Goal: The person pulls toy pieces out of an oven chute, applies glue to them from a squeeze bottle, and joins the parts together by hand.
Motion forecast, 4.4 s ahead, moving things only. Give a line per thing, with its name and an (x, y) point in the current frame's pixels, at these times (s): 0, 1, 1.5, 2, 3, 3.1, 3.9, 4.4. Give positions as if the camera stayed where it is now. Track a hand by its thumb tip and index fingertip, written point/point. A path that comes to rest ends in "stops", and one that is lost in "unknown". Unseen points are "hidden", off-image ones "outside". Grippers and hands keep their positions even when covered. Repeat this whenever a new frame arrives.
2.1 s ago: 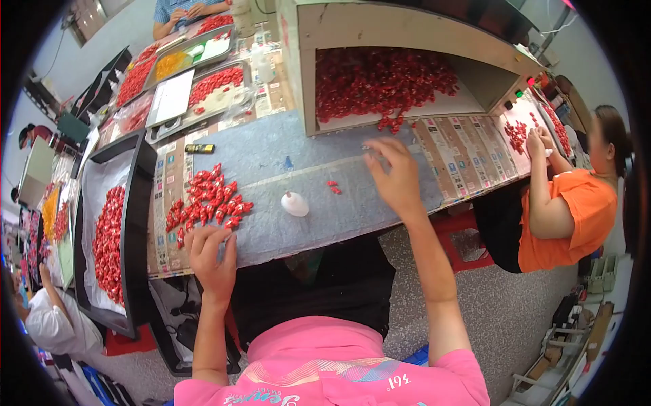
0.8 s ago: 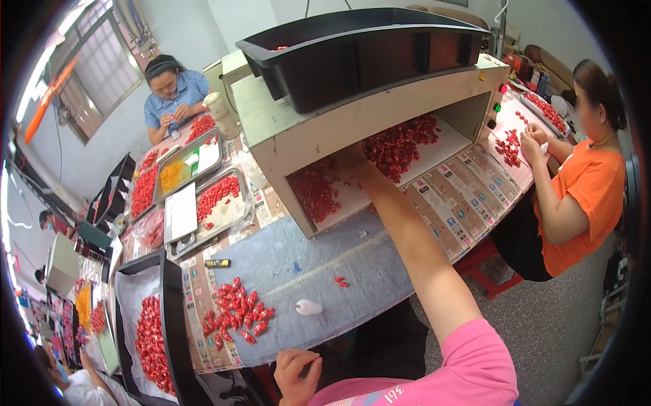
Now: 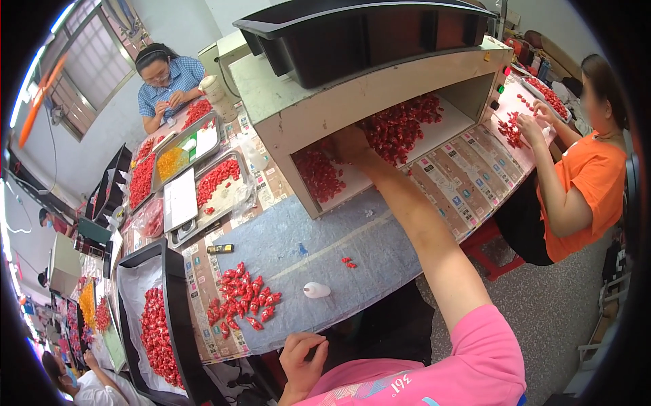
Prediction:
white squeeze glue bottle: (316, 290) (316, 290) (316, 290) (316, 290) (391, 286) (391, 287) (387, 291) (385, 294)
handful of red toy pieces: hidden (316, 249) (327, 244) (336, 241) stops
red toy figure body: hidden hidden (298, 261) (298, 261) (319, 308) (319, 309) (325, 311) (325, 312)
left hand: (326, 344)/(321, 341) (315, 335)/(311, 333) (294, 318)/(291, 313) (293, 257)/(286, 252) (328, 311)/(326, 295) (329, 312)/(326, 296) (332, 315)/(334, 297) (333, 315)/(336, 299)
right hand: (327, 148)/(325, 131) (319, 254)/(307, 247) (327, 245)/(317, 235) (336, 297)/(332, 269) (382, 299)/(390, 274) (383, 300)/(392, 275) unknown

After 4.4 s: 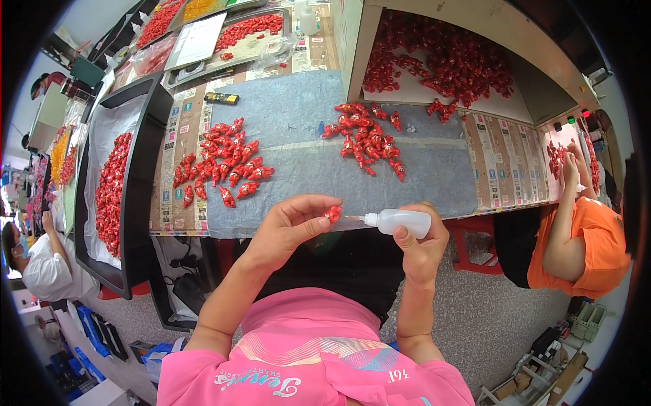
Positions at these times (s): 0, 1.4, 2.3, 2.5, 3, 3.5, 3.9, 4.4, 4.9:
white squeeze glue bottle: (402, 223) (400, 229) hidden hidden (398, 230) stops
left hand: (329, 220)/(337, 203) (330, 225)/(333, 206) (331, 228)/(333, 209) (331, 228)/(333, 209) (332, 229)/(333, 210) (330, 229)/(330, 211) (331, 230)/(325, 213) stops

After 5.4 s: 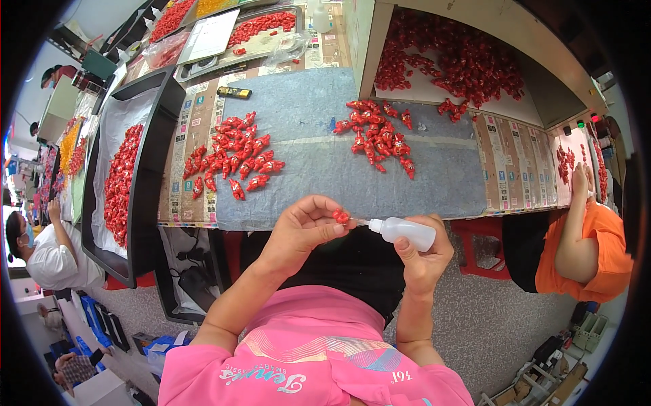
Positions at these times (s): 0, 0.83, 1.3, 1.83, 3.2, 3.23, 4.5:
white squeeze glue bottle: (406, 233) (346, 178) stops
red toy figure body: (342, 217) (311, 219) (323, 226) (321, 221) (342, 239) (342, 239) (343, 246)
small red toy part: hidden hidden hidden (403, 128) (348, 240) (348, 241) (348, 247)
left hand: (340, 227)/(338, 211) (310, 230)/(308, 213) (318, 235)/(319, 216) (320, 232)/(321, 213) (335, 243)/(338, 237) (335, 243)/(339, 237) (336, 249)/(337, 247)
right hand: (393, 239)/(409, 221) (352, 192)/(359, 167) (414, 90)/(411, 79) (407, 130)/(406, 122) (352, 247)/(359, 237) (352, 247)/(359, 238) (354, 250)/(357, 245)

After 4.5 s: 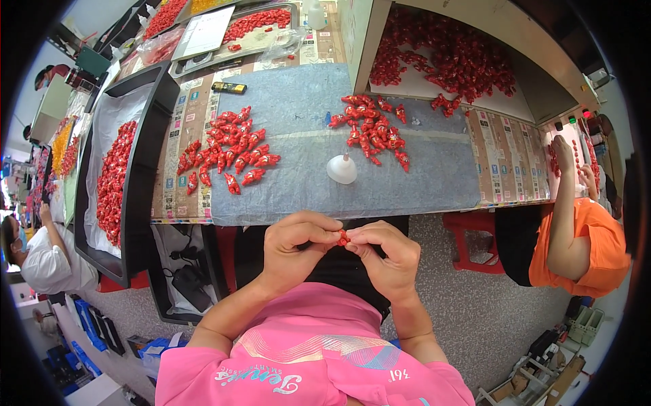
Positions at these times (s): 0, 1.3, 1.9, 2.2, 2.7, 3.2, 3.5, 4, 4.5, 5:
white squeeze glue bottle: (342, 170) (342, 170) (342, 173) (373, 200) (391, 216) (390, 232) (369, 240) (355, 252) (408, 231) (407, 233)
red toy figure body: (342, 238) (273, 178) (271, 177) stops
small red toy part: (347, 239) (281, 178) hidden hidden hidden (279, 171) stops
red toy figure body: (338, 121) (338, 121) (338, 121) (338, 121) (333, 134) (335, 245) (334, 243) (324, 233) (331, 220) (335, 225)
left hand: (334, 242)/(334, 240) (269, 188)/(269, 180) (296, 185)/(299, 180) (326, 149)/(333, 135) (331, 140)/(332, 128) (329, 249)/(335, 233) (333, 248)/(340, 232) (325, 243)/(335, 223) (325, 228)/(336, 211) (326, 230)/(337, 214)
right hand: (352, 243)/(355, 237) (363, 223)/(367, 212) (337, 187)/(351, 160) (364, 208)/(379, 184) (378, 222)/(389, 198) (376, 239)/(388, 210) (360, 247)/(366, 220) (345, 265)/(345, 235) (389, 245)/(411, 215) (396, 243)/(410, 220)

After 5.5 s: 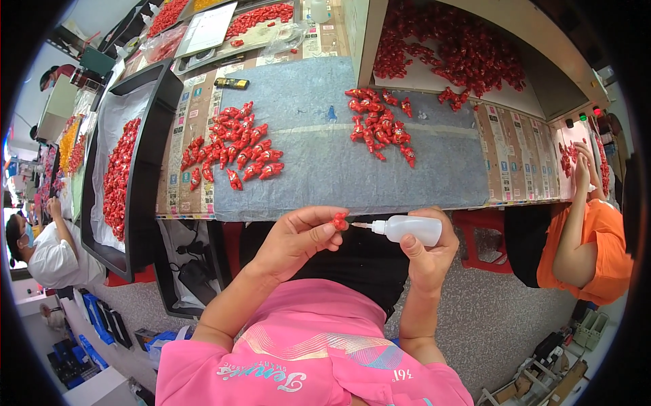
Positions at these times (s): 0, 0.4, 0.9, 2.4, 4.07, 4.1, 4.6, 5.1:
white squeeze glue bottle: (411, 229) (410, 231) (406, 234) (406, 237) (345, 162) stops
red toy figure body: (340, 221) (339, 223) (337, 223) (338, 223) (318, 233) (318, 233) (326, 243) (324, 231)
left hand: (329, 226)/(342, 212) (329, 227)/(342, 214) (330, 230)/(338, 216) (335, 231)/(337, 217) (312, 238)/(318, 225) (312, 237)/(318, 224) (322, 247)/(324, 233) (317, 236)/(321, 222)
right hand: (399, 239)/(413, 216) (399, 240)/(412, 218) (393, 242)/(408, 220) (392, 244)/(406, 222) (346, 174)/(354, 151) (352, 173)/(358, 149) (400, 80)/(400, 71) (413, 83)/(411, 76)

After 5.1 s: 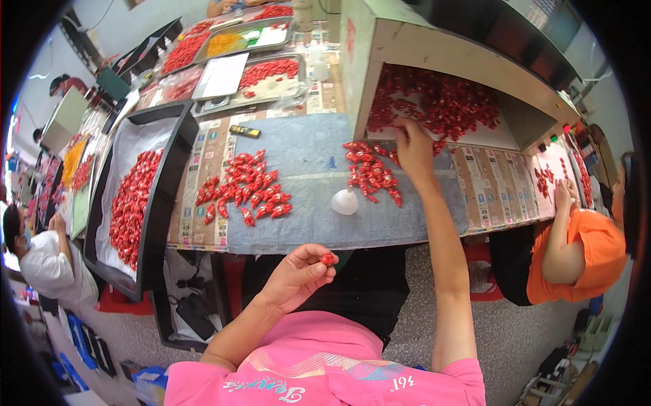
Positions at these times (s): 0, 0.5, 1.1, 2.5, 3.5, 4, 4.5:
red toy figure body: (328, 260) (330, 256) (336, 264) (340, 271) stops
small red toy part: hidden (352, 247) (344, 263) (347, 273) (345, 277) stops
left hand: (320, 266)/(323, 255) (320, 257)/(324, 248) (330, 266)/(331, 254) (333, 275)/(336, 264) (332, 280)/(334, 266) (329, 274)/(330, 264) (329, 275)/(329, 266)
right hand: (398, 134)/(396, 128) (356, 253)/(354, 241) (350, 268)/(350, 259) (352, 274)/(354, 267) (357, 276)/(354, 270) (351, 277)/(353, 267) (347, 277)/(348, 267)

